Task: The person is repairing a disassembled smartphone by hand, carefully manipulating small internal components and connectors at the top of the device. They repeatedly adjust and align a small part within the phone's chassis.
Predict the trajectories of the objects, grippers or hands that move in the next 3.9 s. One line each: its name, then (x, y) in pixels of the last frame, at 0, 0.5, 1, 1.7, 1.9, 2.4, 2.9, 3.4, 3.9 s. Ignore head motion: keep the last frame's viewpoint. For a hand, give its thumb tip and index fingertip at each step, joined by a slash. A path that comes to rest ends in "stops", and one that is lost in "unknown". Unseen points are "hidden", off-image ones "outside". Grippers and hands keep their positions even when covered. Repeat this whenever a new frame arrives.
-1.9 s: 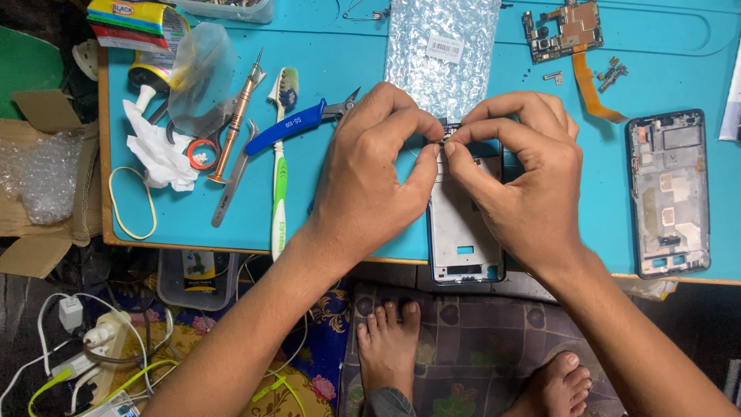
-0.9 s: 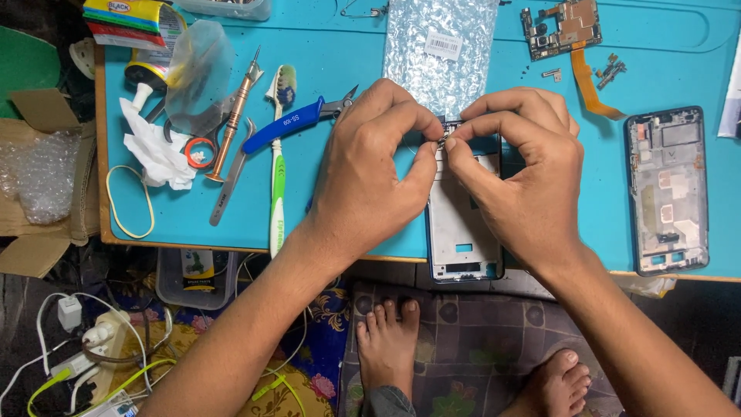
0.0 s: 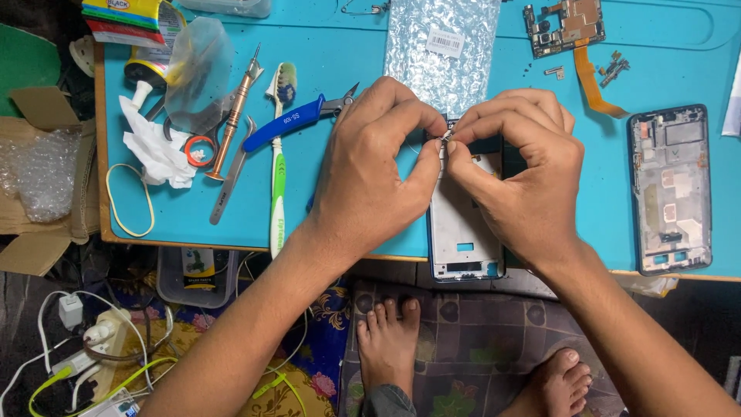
right hand: (452, 140)/(458, 151) (454, 139)/(459, 150) (455, 138)/(460, 148) (460, 136)/(465, 150) (462, 135)/(463, 140) (457, 135)/(456, 130) (454, 135)/(455, 132) stops

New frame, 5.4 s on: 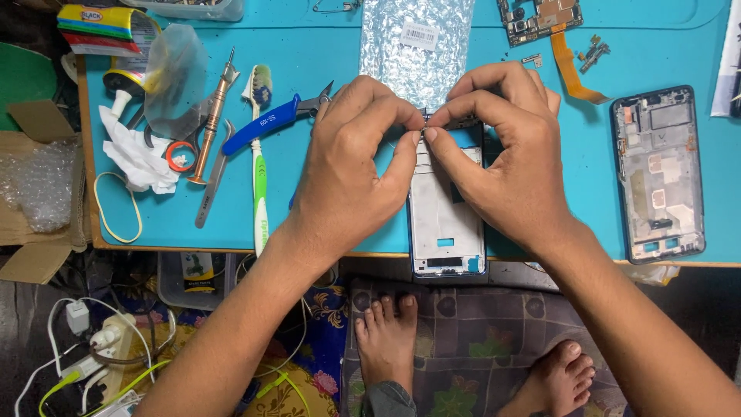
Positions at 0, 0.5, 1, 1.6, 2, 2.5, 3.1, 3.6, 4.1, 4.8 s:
left hand: (413, 131)/(415, 129) (412, 133)/(417, 129) (413, 132)/(416, 130) (413, 134)/(417, 128) (414, 135)/(419, 132) (417, 130)/(418, 132) (417, 133)/(419, 129) (414, 133)/(421, 125) (428, 142)/(425, 138) (418, 130)/(417, 130)
right hand: (427, 129)/(433, 129) (432, 130)/(435, 128) (430, 129)/(434, 129) (431, 130)/(439, 130) (432, 132)/(439, 133) (430, 134)/(441, 130) (437, 130)/(443, 132) (453, 122)/(446, 120) (486, 108)/(470, 103) (488, 107)/(476, 102)

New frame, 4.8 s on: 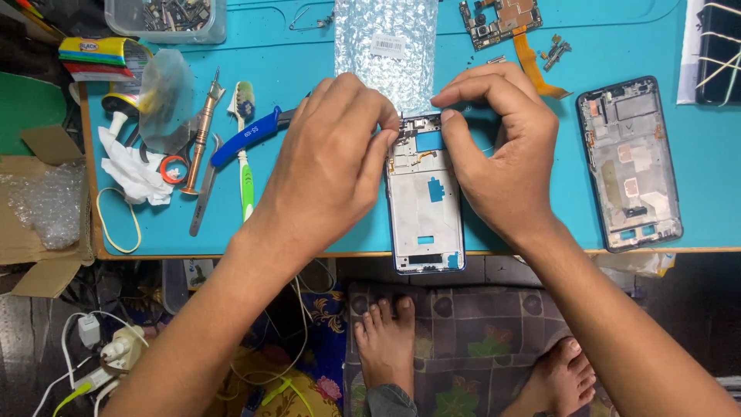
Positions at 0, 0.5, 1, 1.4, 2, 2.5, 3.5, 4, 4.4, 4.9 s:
small black and silver phone component: (406, 127) (405, 129) (403, 130) (402, 132) (397, 129) (390, 130) (399, 133) (400, 133) stops
left hand: (387, 132)/(385, 132) (392, 134)/(399, 145) (392, 126)/(400, 133) (366, 130)/(371, 122) (350, 147)/(350, 143) (365, 144)/(373, 135) (389, 126)/(395, 137) (389, 137)/(395, 142) (398, 136)/(405, 134) (393, 134)/(393, 133)
right hand: (452, 107)/(439, 103) (452, 110)/(437, 107) (447, 110)/(436, 108) (424, 136)/(429, 141) (406, 139)/(415, 146) (402, 151)/(411, 151) (411, 132)/(411, 139) (415, 131)/(413, 136) (412, 130)/(412, 138) (412, 134)/(410, 142)

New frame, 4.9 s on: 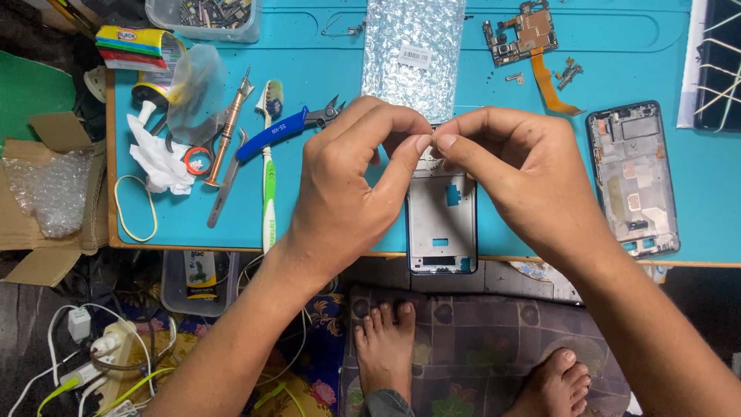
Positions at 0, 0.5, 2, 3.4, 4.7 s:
left hand: (425, 136)/(425, 135) (426, 137)/(429, 138) (415, 144)/(417, 131) (426, 135)/(432, 135) (428, 139)/(440, 131)

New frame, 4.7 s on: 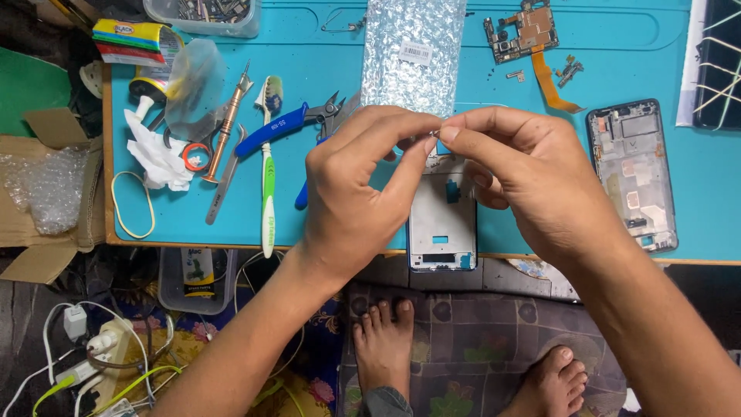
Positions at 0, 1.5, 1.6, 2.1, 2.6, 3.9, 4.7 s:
left hand: (429, 135)/(441, 127) (416, 140)/(419, 129) (414, 140)/(418, 129) (411, 142)/(416, 130) (411, 139)/(413, 130) (407, 129)/(413, 127) (403, 137)/(410, 135)
right hand: (446, 131)/(442, 139) (442, 135)/(441, 146) (445, 134)/(443, 143) (433, 136)/(429, 144) (432, 136)/(428, 146) (439, 141)/(431, 139) (440, 139)/(436, 142)

